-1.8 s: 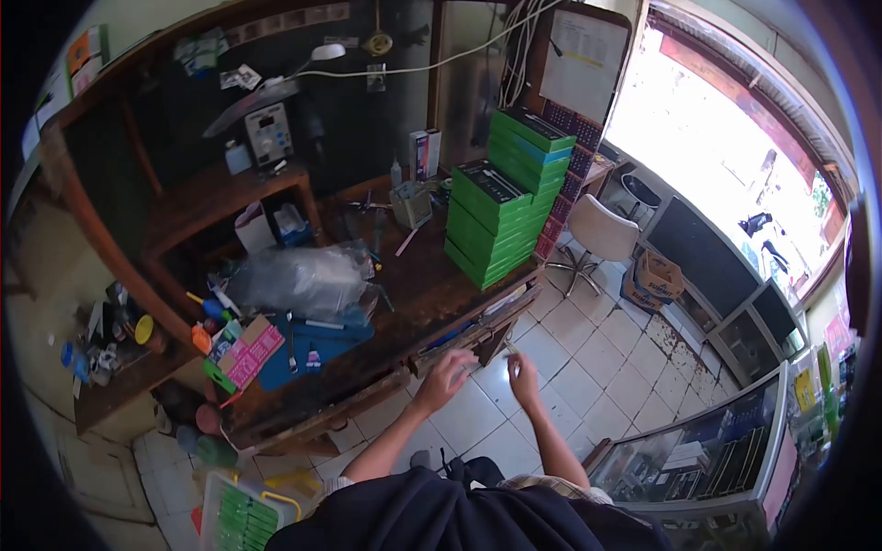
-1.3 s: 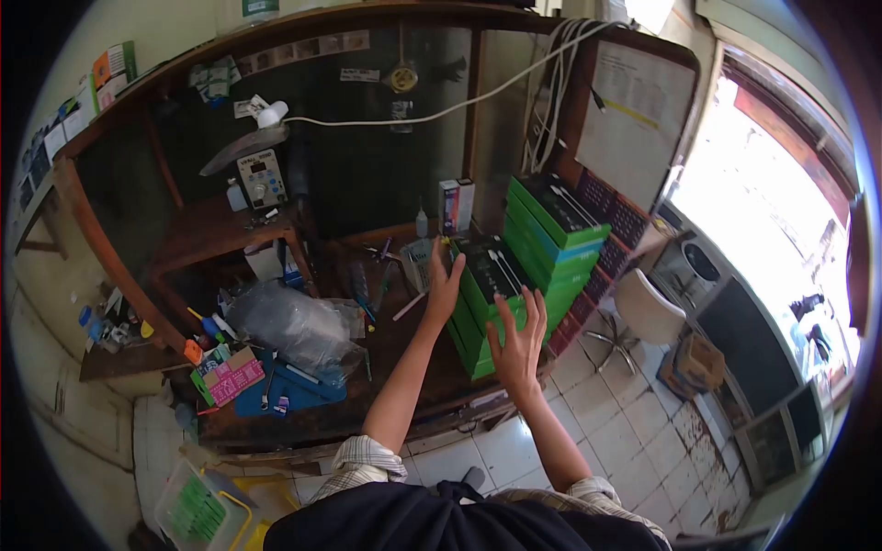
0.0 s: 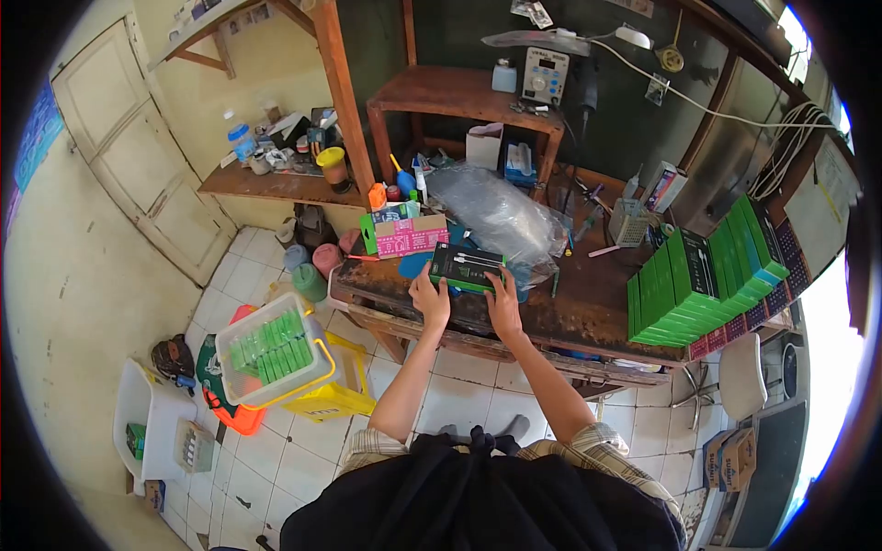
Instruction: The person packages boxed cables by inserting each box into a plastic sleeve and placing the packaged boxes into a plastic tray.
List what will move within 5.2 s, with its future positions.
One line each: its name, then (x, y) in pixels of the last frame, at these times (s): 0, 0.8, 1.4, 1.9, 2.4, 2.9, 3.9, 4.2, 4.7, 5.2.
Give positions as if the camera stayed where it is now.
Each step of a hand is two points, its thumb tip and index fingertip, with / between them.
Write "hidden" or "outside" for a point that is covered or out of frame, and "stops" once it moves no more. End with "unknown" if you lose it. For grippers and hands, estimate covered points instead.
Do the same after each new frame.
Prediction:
black and green cable box: (466, 267) (465, 269) (465, 269) (465, 269) (465, 269) (465, 269) (477, 268) (481, 270) (509, 201) (521, 174)
clear plastic sleeve: hidden hidden (558, 239) (516, 245) (441, 292) (425, 318) (436, 292) (436, 284) (445, 275) (468, 283)
left hand: (444, 280)/(428, 263) (529, 294)/(525, 269) (576, 258)/(553, 221) (487, 237)/(477, 241) (419, 258)/(396, 246) (410, 285)/(400, 275) (434, 257)/(427, 252) (436, 244)/(429, 239) (450, 238)/(445, 230) (470, 249)/(471, 240)
right hand: (487, 293)/(489, 272) (545, 270)/(557, 258) (569, 214)/(575, 223) (540, 196)/(545, 190) (449, 248)/(449, 235) (437, 279)/(438, 270) (471, 278)/(477, 241) (477, 282)/(482, 239) (511, 215)/(513, 197) (518, 197)/(510, 183)

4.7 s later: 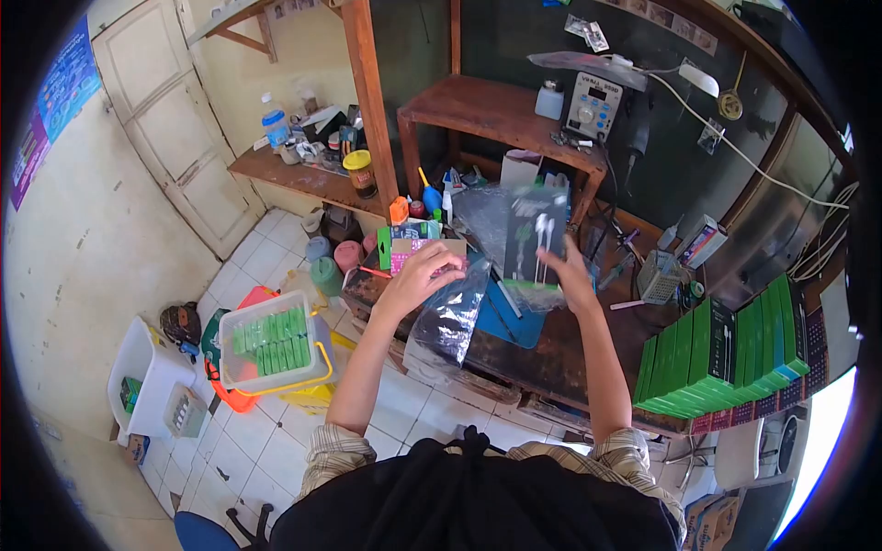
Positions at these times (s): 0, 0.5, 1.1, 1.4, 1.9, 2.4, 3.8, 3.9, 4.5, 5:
black and green cable box: (535, 240) (551, 215) (541, 241) (538, 239) (528, 242) (518, 243) (500, 249) (498, 253) (496, 273) (503, 295)
clear plastic sleeve: (448, 317) (469, 333) (477, 338) (475, 334) (479, 336) (476, 341) (489, 336) (487, 337) (482, 317) (493, 304)
left hand: (460, 278)/(455, 268) (478, 296)/(480, 288) (484, 297)/(486, 286) (479, 289)/(475, 278) (464, 284)/(468, 274) (462, 293)/(463, 283) (463, 282)/(461, 196) (468, 280)/(465, 206) (484, 265)/(482, 236) (503, 254)/(494, 228)
right hand: (532, 261)/(538, 240) (540, 248)/(535, 228) (531, 285)/(534, 257) (534, 283)/(538, 251) (531, 287)/(531, 250) (516, 286)/(532, 243) (503, 280)/(536, 209) (506, 278)/(539, 209) (517, 259)/(527, 245) (534, 259)/(549, 239)

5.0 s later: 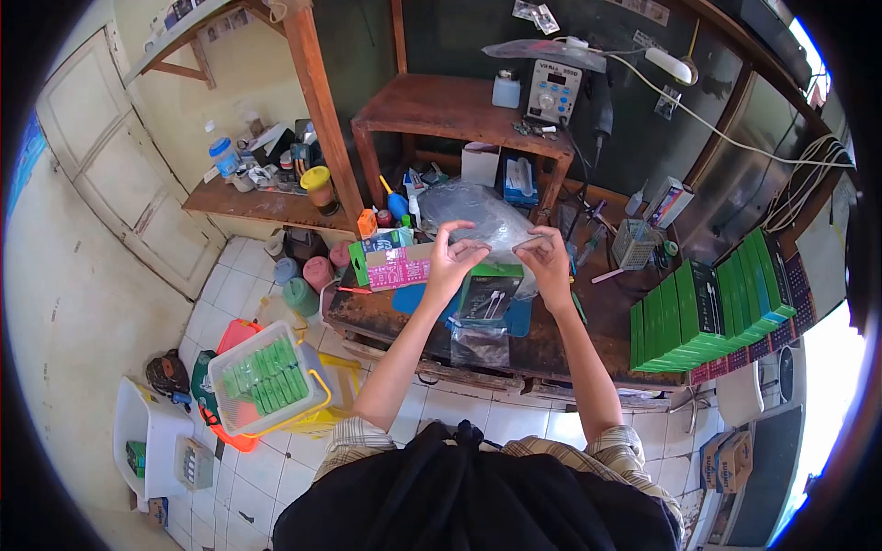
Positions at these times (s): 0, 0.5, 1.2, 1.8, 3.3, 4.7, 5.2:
black and green cable box: (489, 292) (490, 291) (517, 283) (480, 280) (553, 304) (545, 297) (534, 284)
clear plastic sleeve: (485, 306) (482, 304) (517, 262) (487, 243) (562, 271) (545, 298) (534, 284)
left hand: (487, 255)/(474, 230) (486, 249)/(484, 246) (495, 232)/(493, 229) (466, 201)/(464, 202) (538, 254)/(527, 260) (538, 309)/(534, 280) (534, 282)/(520, 262)
right hand: (517, 254)/(529, 232) (518, 266)/(518, 261) (539, 210)/(537, 210) (503, 239)/(503, 240) (583, 247)/(585, 260) (565, 295)/(566, 263) (558, 298)/(557, 288)

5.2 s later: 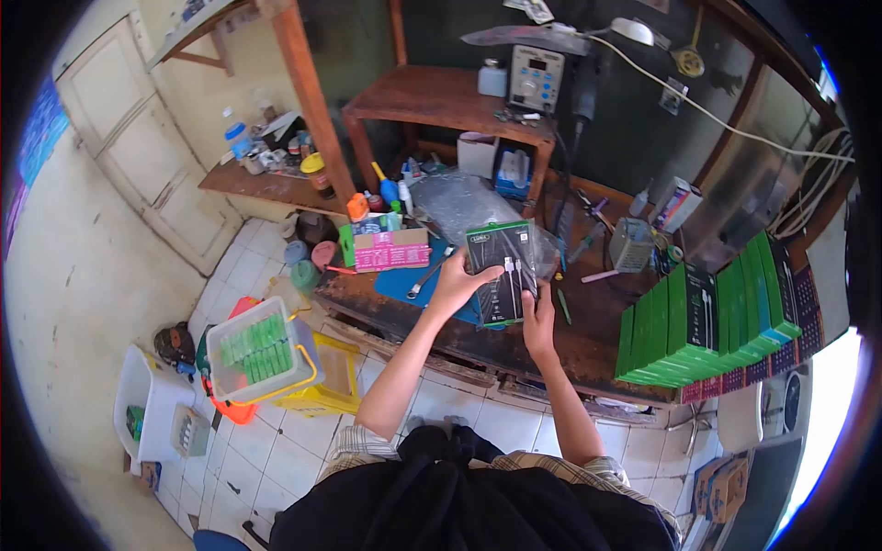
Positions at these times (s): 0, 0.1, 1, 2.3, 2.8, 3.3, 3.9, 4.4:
black and green cable box: (503, 273) (481, 273) (206, 415) (214, 365) (218, 374) (241, 367) (245, 371) (230, 377)
clear plastic sleeve: (503, 273) (481, 273) (206, 415) (214, 365) (218, 374) (241, 367) (245, 371) (230, 377)
left hand: (501, 271)/(490, 249) (477, 266)/(465, 252) (199, 430)/(212, 425) (206, 364)/(207, 351) (221, 374)/(223, 366) (242, 375)/(245, 367) (255, 380)/(254, 368) (278, 414)/(283, 409)
right hand: (527, 289)/(530, 280) (509, 286)/(511, 280) (196, 392)/(196, 352) (227, 382)/(235, 370) (218, 384)/(222, 369) (246, 383)/(248, 375) (244, 385)/(248, 379) (338, 473)/(344, 473)

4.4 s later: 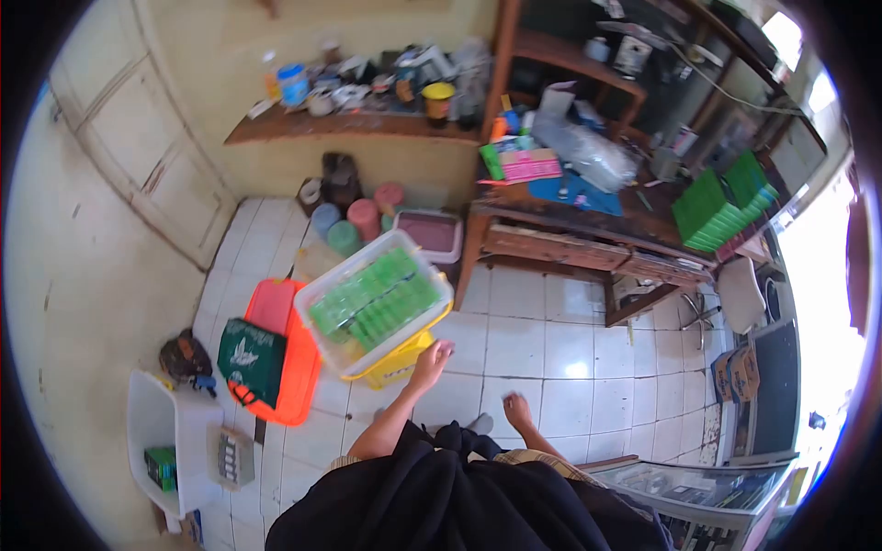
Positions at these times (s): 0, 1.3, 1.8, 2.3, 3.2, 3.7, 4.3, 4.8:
black and green cable box: (712, 196) (712, 196) (712, 196) (700, 196) (596, 185) stops
left hand: (448, 351)/(450, 344) (688, 239)/(689, 240) (715, 174)/(705, 160) (702, 181)/(691, 160) (583, 183)/(567, 166) (605, 180)/(601, 174) (617, 172)/(614, 169) (628, 167)/(622, 165)
right hand: (504, 401)/(505, 401) (712, 260)/(715, 255) (718, 217)/(735, 209) (714, 213)/(729, 207) (617, 193)/(621, 184) (612, 175)/(622, 171) (631, 171)/(631, 167) (639, 178)/(646, 165)

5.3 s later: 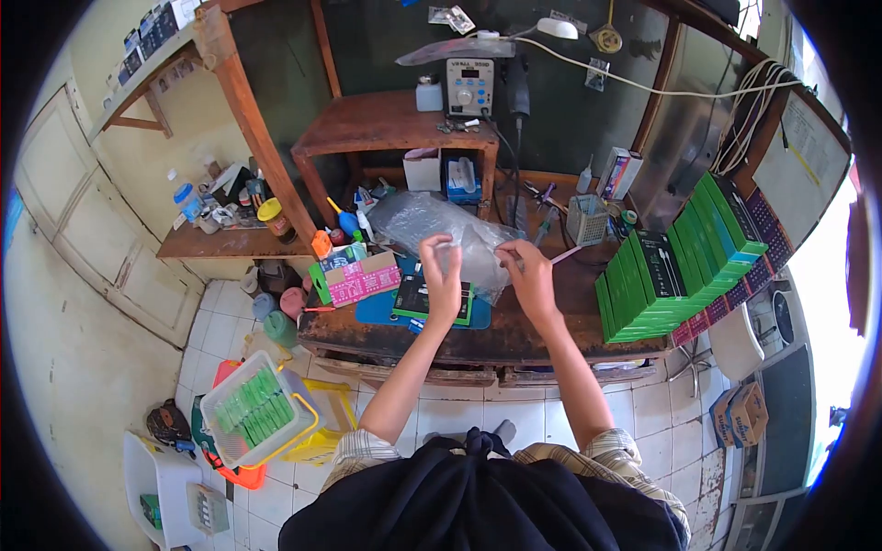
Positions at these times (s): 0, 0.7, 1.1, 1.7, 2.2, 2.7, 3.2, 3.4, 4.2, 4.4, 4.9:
black and green cable box: (430, 300) (430, 300) (430, 300) (430, 300) (430, 300) (430, 300) (434, 298) (440, 303) (458, 202) (438, 199) (432, 232)
clear plastic sleeve: (480, 264) (383, 303) (351, 295) (302, 290) (332, 322) (356, 340) (352, 322) (353, 322) (362, 317) (363, 321) (363, 333)
left hand: (460, 247)/(446, 241) (370, 287)/(356, 281) (328, 282)/(323, 265) (266, 259)/(261, 260) (294, 253)/(306, 263) (343, 289)/(345, 284) (348, 297)/(343, 291) (351, 292)/(346, 284) (375, 283)/(371, 274) (377, 289)/(374, 281) (381, 291)/(378, 281)
right hand: (503, 258)/(504, 249) (388, 280)/(392, 266) (370, 271)/(374, 264) (321, 251)/(332, 239) (363, 263)/(362, 254) (376, 291)/(380, 285) (436, 318)/(441, 268) (446, 318)/(451, 277) (455, 224)/(451, 218) (427, 232)/(435, 221) (418, 276)/(431, 247)

